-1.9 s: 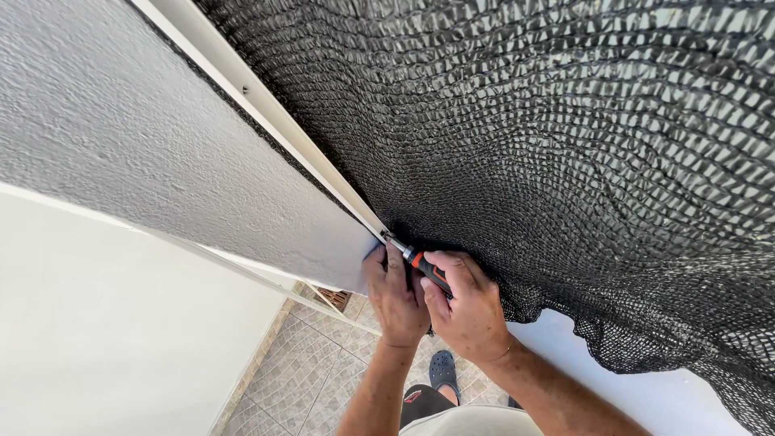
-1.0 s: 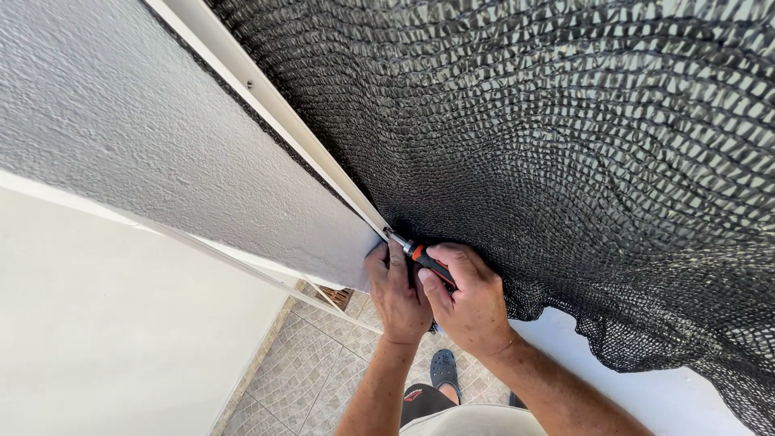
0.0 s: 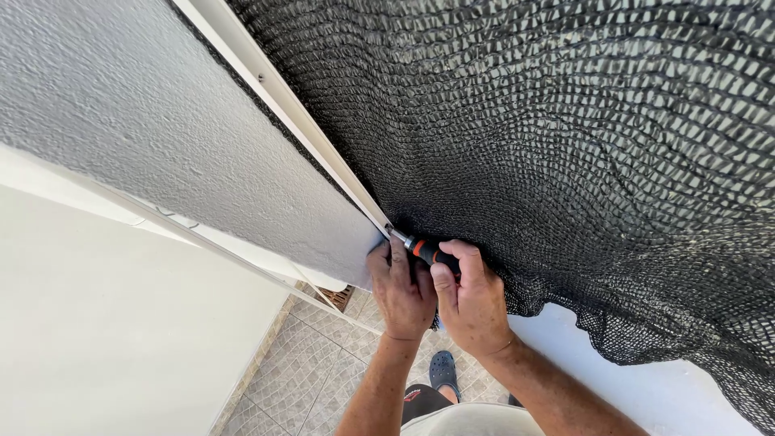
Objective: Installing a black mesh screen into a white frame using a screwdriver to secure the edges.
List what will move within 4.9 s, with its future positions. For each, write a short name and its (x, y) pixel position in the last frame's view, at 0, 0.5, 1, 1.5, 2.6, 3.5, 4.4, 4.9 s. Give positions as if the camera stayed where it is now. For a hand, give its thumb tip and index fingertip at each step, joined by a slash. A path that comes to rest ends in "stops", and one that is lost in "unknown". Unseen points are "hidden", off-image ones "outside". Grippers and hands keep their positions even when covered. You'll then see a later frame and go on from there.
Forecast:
black and orange screwdriver: (425, 251) (425, 250) (425, 251) (426, 250) (405, 244) (412, 246) (427, 251) (427, 253)
right hand: (440, 270)/(445, 248) (442, 264)/(447, 241) (434, 268)/(444, 245) (437, 263)/(453, 252) (404, 249)/(419, 237) (421, 256)/(413, 241) (437, 268)/(446, 250) (438, 271)/(447, 249)

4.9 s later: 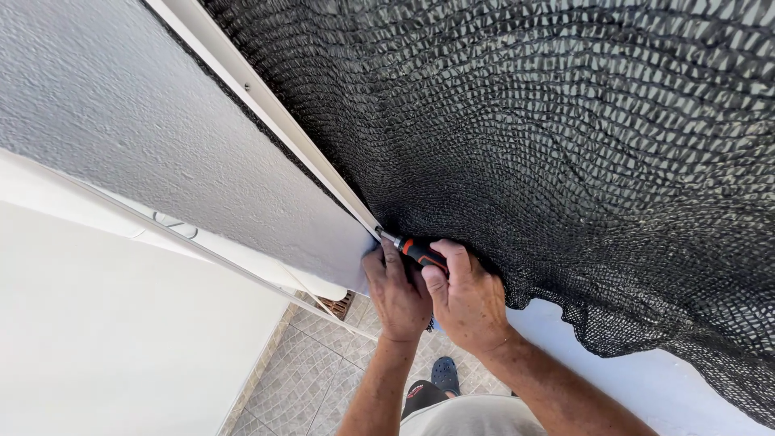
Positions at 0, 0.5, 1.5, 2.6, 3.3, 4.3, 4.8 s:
right hand: (427, 267)/(436, 246) (421, 271)/(433, 246) (424, 269)/(441, 251) (422, 273)/(435, 248) (425, 260)/(440, 251) (427, 269)/(438, 248) (434, 243)/(427, 269)

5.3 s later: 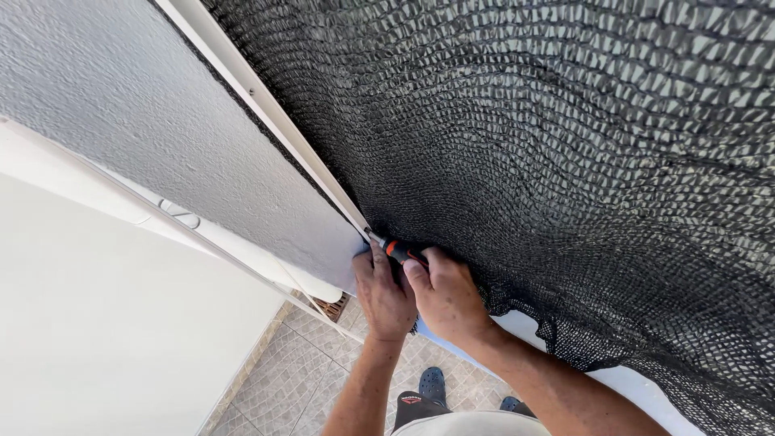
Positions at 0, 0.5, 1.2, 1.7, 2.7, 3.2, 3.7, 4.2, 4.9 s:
black and orange screwdriver: (398, 252) (403, 258) outside outside outside outside outside outside outside
left hand: (406, 265)/(372, 237) (408, 266)/(372, 238) (402, 273)/(392, 249) (588, 428)/(580, 397) outside outside outside outside outside
right hand: (411, 258)/(417, 257) (420, 253)/(410, 278) outside outside outside outside outside outside outside

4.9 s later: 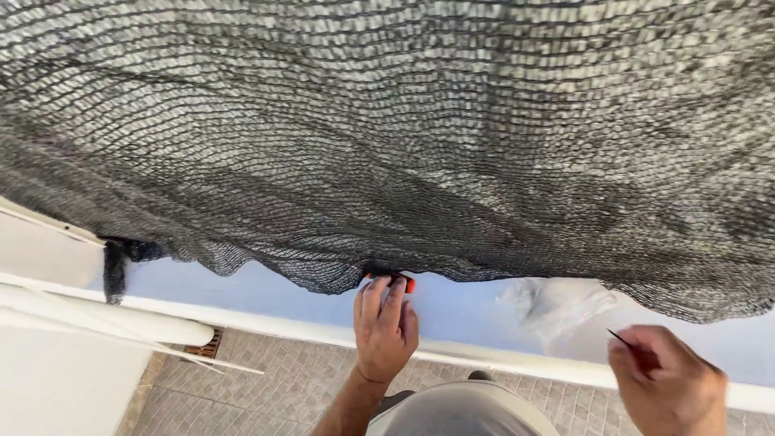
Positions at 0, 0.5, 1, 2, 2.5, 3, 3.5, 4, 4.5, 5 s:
black and orange screwdriver: (385, 280) (373, 320) (78, 333) outside outside outside outside outside outside outside
small black screw: (618, 337) hidden hidden outside hidden hidden hidden hidden hidden outside
left hand: (404, 301)/(404, 280) (413, 318)/(399, 312) (128, 304)/(114, 302) outside outside outside outside outside outside outside

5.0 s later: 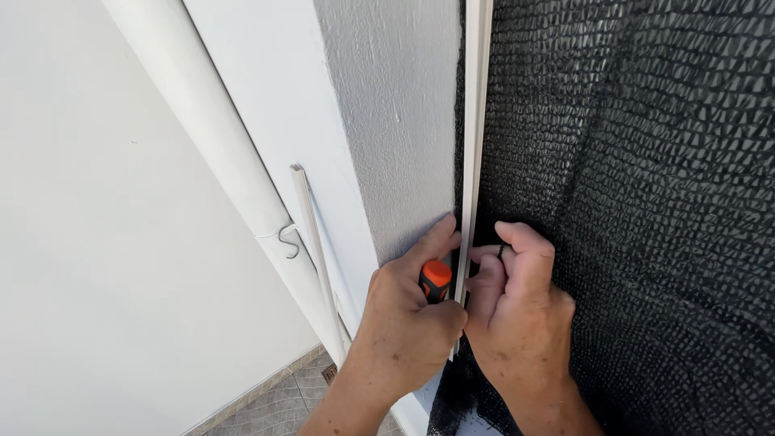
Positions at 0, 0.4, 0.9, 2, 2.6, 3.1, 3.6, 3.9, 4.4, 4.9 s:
black and orange screwdriver: (435, 280) (430, 283) (427, 291) (430, 295) (449, 272) (447, 252) (447, 258) (447, 258) (456, 253) (440, 285)
small black screw: (501, 249) (494, 242) (465, 230) (469, 225) hidden hidden hidden hidden hidden hidden
left hand: (445, 312)/(472, 220) (446, 319)/(450, 221) (433, 322)/(458, 223) (434, 322)/(453, 226) (426, 308)/(450, 279) (455, 305)/(466, 216) (452, 315)/(466, 218) (453, 316)/(467, 223) (452, 310)/(462, 223) (426, 328)/(447, 283)
right hand: (491, 265)/(505, 227) (488, 260)/(501, 226) (495, 243)/(480, 224) (491, 237)/(476, 219) (464, 250)/(472, 239) (486, 238)/(479, 230) (485, 229)/(483, 225) stops

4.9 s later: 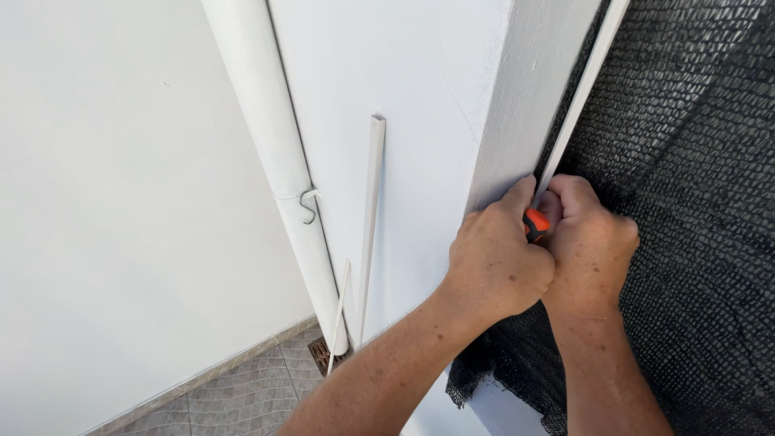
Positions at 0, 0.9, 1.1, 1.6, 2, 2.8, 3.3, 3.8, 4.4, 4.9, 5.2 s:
black and orange screwdriver: (534, 225) (519, 260) (521, 265) (514, 272) (514, 268) (490, 255) (518, 255) (519, 252) (502, 251) (509, 258) (510, 261)
left hand: (518, 261)/(536, 226) (511, 281)/(516, 191) (512, 288)/(521, 195) (520, 287)/(509, 197) (525, 283)/(515, 194) (480, 222)/(487, 186) (519, 268)/(521, 193) (522, 269)/(522, 204) (511, 265)/(514, 217) (516, 269)/(526, 222) (518, 272)/(524, 225)
right hand: (551, 196)/(548, 196) (555, 197)/(543, 199) (558, 197)/(545, 203) (590, 204)/(556, 196) (531, 190)/(544, 177) (574, 216)/(557, 198) (567, 202)/(556, 184) (562, 187)/(550, 175) (533, 187)/(535, 184) (527, 184)/(527, 184) (537, 203)/(513, 181)

